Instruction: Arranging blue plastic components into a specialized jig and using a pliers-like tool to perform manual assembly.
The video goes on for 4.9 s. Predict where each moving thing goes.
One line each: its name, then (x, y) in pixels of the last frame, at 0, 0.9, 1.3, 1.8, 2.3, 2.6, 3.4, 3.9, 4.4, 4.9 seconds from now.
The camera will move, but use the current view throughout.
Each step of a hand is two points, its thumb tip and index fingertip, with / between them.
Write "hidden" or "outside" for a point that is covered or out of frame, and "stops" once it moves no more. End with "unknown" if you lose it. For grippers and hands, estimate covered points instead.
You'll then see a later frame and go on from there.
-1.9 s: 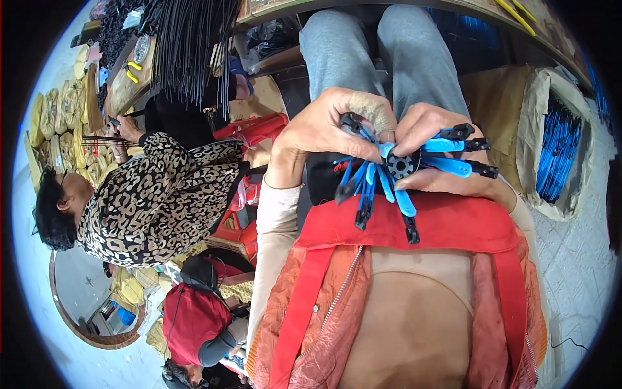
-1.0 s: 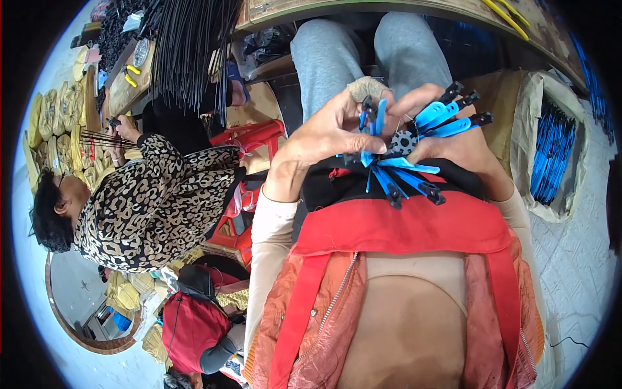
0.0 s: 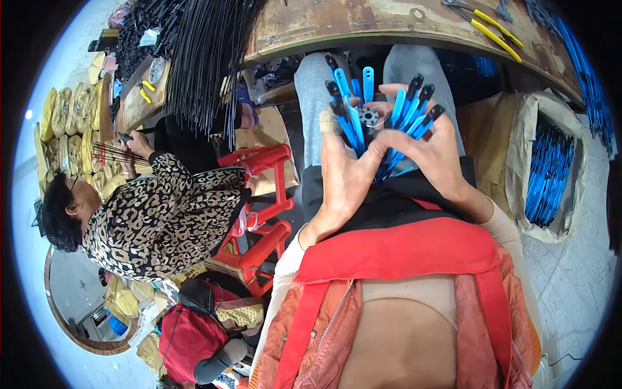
blue umbrella rib assembly with gray hub: (374, 122) (373, 135) (378, 157) (374, 154) (386, 174) (377, 166) (382, 167) (352, 150) (362, 141) (384, 131)
yellow-handled pliers: (490, 28) (490, 28) (490, 28) (490, 28) (490, 28) (490, 28) (490, 28) (490, 28) (478, 14) (458, 133)
left hand: (388, 136)/(356, 107) (381, 152)/(369, 128) (385, 173)/(373, 147) (382, 169)/(370, 143) (389, 193)/(387, 164) (386, 186)/(379, 158) (386, 173)/(383, 154) (371, 158)/(360, 140) (381, 142)/(361, 121) (404, 143)/(394, 124)
right hand: (382, 138)/(383, 96) (453, 110)/(403, 99) (400, 161)/(390, 152) (397, 168)/(388, 137) (412, 167)/(399, 153) (392, 183)/(388, 177) (389, 172)/(385, 167) (427, 135)/(425, 142) (474, 30)/(479, 13) (454, 146)/(440, 129)

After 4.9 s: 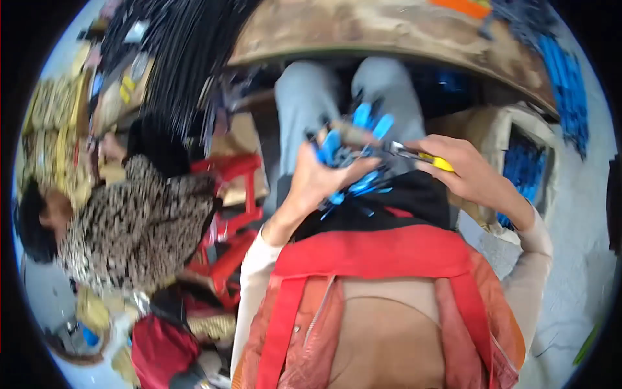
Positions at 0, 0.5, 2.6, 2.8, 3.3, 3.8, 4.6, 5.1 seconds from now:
blue umbrella rib assembly with gray hub: (352, 156) (351, 190) (337, 173) (317, 162) (301, 198) (333, 197) (337, 193) (352, 199)
yellow-handled pliers: (424, 158) (399, 189) (394, 193) (388, 164) (403, 179) (416, 165) (396, 201) (401, 188)
left hand: (371, 166)/(362, 148) (378, 206)/(373, 174) (358, 187)/(364, 160) (345, 175)/(343, 145) (323, 202)/(320, 176) (354, 202)/(351, 184) (368, 214)/(362, 179) (379, 218)/(362, 196)
right hand: (420, 167)/(406, 151) (419, 188)/(397, 169) (426, 223)/(406, 191) (426, 147)/(409, 123) (417, 205)/(410, 201) (422, 179)/(416, 149) (406, 202)/(391, 180) (431, 181)/(400, 164)

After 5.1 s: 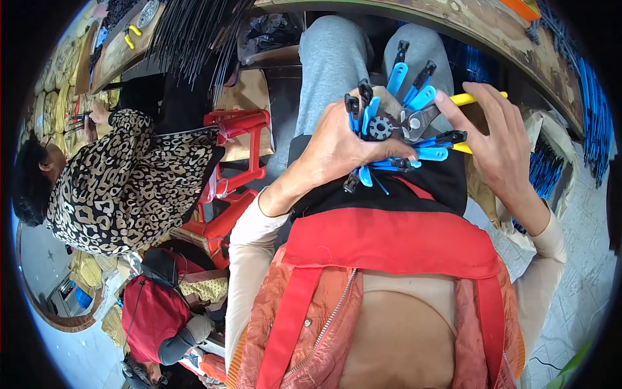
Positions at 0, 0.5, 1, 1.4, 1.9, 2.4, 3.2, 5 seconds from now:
blue umbrella rib assembly with gray hub: (382, 129) (381, 136) (379, 143) (381, 159) (382, 159) (374, 151) (393, 148) hidden
yellow-handled pliers: (445, 119) (446, 134) (446, 142) (436, 187) (439, 197) (426, 173) (451, 176) (519, 65)
left hand: (412, 157)/(394, 128) (412, 157)/(401, 139) (408, 164)/(396, 147) (399, 192)/(394, 152) (397, 190)/(409, 161) (395, 182)/(395, 152) (411, 172)/(406, 156) (528, 193)/(541, 188)
right hand: (472, 128)/(442, 97) (477, 133)/(447, 105) (474, 132)/(440, 116) (444, 218)/(429, 179) (441, 220)/(430, 190) (421, 182)/(423, 178) (441, 186)/(454, 174) (593, 183)/(598, 183)

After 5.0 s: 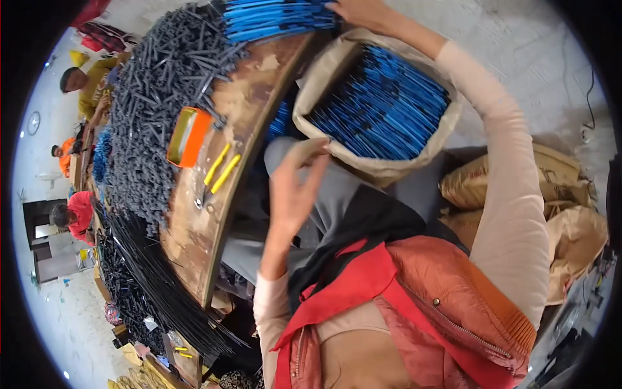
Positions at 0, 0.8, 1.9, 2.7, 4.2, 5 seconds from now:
bunch of blue ribs with black tips: hidden hidden (335, 173) (324, 191) (315, 189) (319, 186)
left hand: (334, 160)/(331, 137) (351, 190)/(358, 173) (316, 157)/(311, 147) (322, 179)/(321, 172) (310, 178)/(310, 167) (322, 171)/(327, 164)
right hand: (335, 11)/outside (396, 93)/(396, 92) (351, 191)/(349, 193) (348, 159)/(348, 134) (390, 72)/(392, 68) (368, 136)/(375, 128)

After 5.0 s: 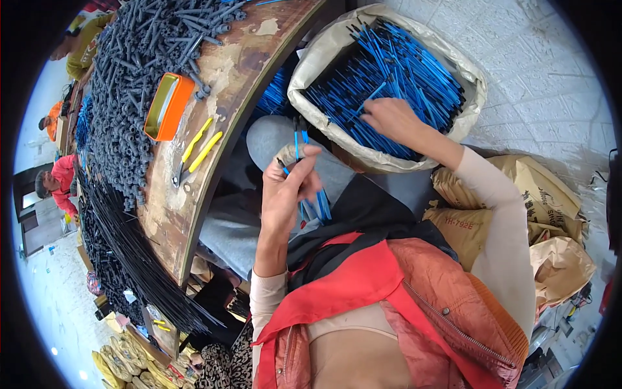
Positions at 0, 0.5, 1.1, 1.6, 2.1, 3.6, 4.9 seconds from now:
bunch of blue ribs with black tips: (305, 175) (277, 161) (261, 105) (289, 181) (274, 150) (245, 218) (258, 134)
left hand: (310, 159)/(317, 151) (267, 128)/(273, 116) (269, 96)/(256, 95) (275, 180)/(269, 163) (261, 130)/(260, 116) (223, 200)/(237, 181) (261, 112)/(260, 110)
right hand: (366, 118)/(375, 110) (374, 112)/(373, 110) (308, 126)/(306, 107) (382, 89)/(392, 77) (401, 71)/(405, 70) (407, 84)/(410, 81) (305, 125)/(291, 125)

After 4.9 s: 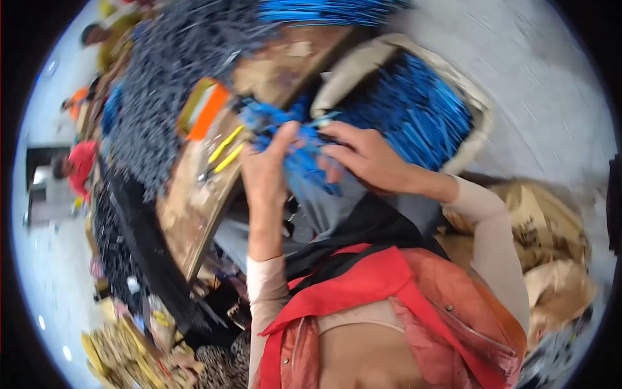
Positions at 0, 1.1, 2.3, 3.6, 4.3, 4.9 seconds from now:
bunch of blue ribs with black tips: (287, 144) (280, 158) (311, 145) (297, 182) (258, 181) (217, 259)
left hand: (292, 126)/(290, 124) (268, 136)/(271, 127) (316, 119)/(304, 104) (293, 167)/(297, 151) (269, 164)/(259, 144) (212, 265)/(202, 256)
right hand: (329, 141)/(316, 140) (398, 90)/(392, 88) (378, 112)/(387, 103) (358, 142)/(362, 137) (336, 99)/(316, 85) (252, 239)/(255, 239)

